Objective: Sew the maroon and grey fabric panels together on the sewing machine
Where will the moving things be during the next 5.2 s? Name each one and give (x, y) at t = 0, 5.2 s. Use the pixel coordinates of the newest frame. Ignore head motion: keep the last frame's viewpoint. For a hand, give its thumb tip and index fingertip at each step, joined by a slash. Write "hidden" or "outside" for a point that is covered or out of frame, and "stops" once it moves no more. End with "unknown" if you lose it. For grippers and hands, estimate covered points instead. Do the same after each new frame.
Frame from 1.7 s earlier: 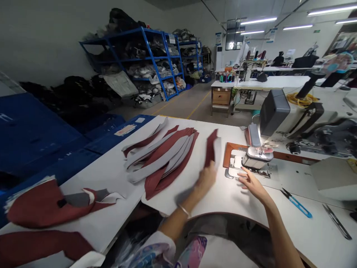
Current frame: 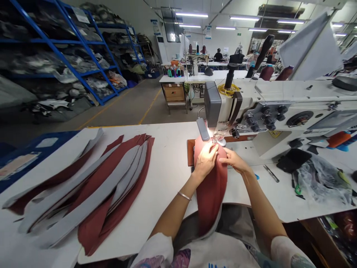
maroon and grey fabric panel: (212, 186) (220, 154)
right hand: (219, 160)/(215, 148) (219, 149)/(215, 146)

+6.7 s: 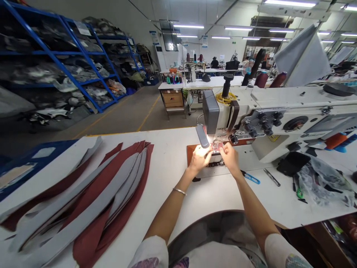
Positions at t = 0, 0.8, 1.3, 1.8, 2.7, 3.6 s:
maroon and grey fabric panel: (98, 197) (98, 197) (114, 191) (209, 182) (213, 192) (215, 187)
left hand: (213, 152)/(215, 152) (181, 156)/(179, 149) (147, 185)/(146, 182) (230, 197)/(227, 194) (216, 159)/(218, 152) (216, 157)/(219, 152)
right hand: (221, 149)/(225, 153) (226, 155)/(227, 153) (203, 179)/(202, 173) (215, 162)/(212, 157) (219, 155)/(215, 154) (221, 161)/(217, 155)

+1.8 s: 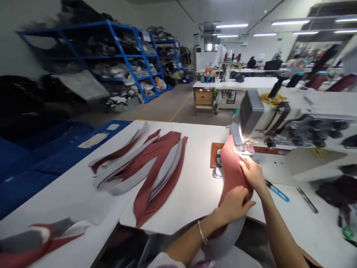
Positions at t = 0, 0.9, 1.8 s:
maroon and grey fabric panel: (234, 179) (238, 189) (242, 185)
left hand: (253, 201)/(250, 198) (244, 160)/(247, 153) (244, 158)/(248, 153)
right hand: (242, 162)/(239, 157) (248, 156)/(243, 154) (250, 162)/(245, 156)

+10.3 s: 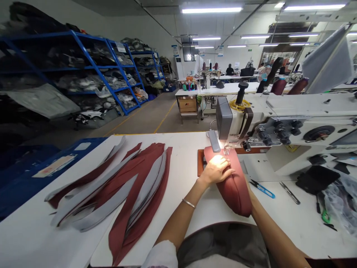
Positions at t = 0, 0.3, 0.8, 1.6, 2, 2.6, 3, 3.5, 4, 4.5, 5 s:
maroon and grey fabric panel: (232, 181) (234, 180) (235, 174) (228, 159) (230, 159) (229, 154) (227, 152) (226, 156) (212, 141) hidden hidden
maroon and grey fabric panel: (139, 194) (139, 194) (139, 194) (139, 194) (139, 194) (139, 194) (139, 194) (139, 194) (153, 186) (221, 189) (223, 206)
left hand: (235, 172)/(231, 167) (235, 172)/(231, 167) (235, 171)/(231, 167) (229, 165)/(229, 166) (228, 164)/(228, 165) (224, 160)/(226, 159) (223, 156)/(225, 156) (215, 160)/(215, 154) (161, 182)/(159, 181) (239, 209)/(238, 202) (227, 171)/(229, 160)

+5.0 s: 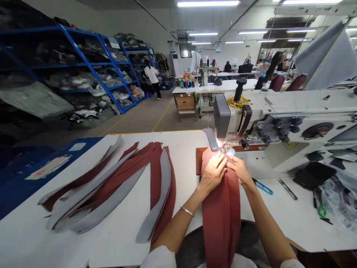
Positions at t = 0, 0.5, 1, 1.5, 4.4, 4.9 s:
maroon and grey fabric panel: (221, 205) (221, 203) (220, 203) (221, 190) (230, 179) (230, 174)
right hand: (225, 163)/(224, 159) (228, 160)/(224, 157) (227, 172)/(224, 159) (229, 166)/(225, 159) unknown

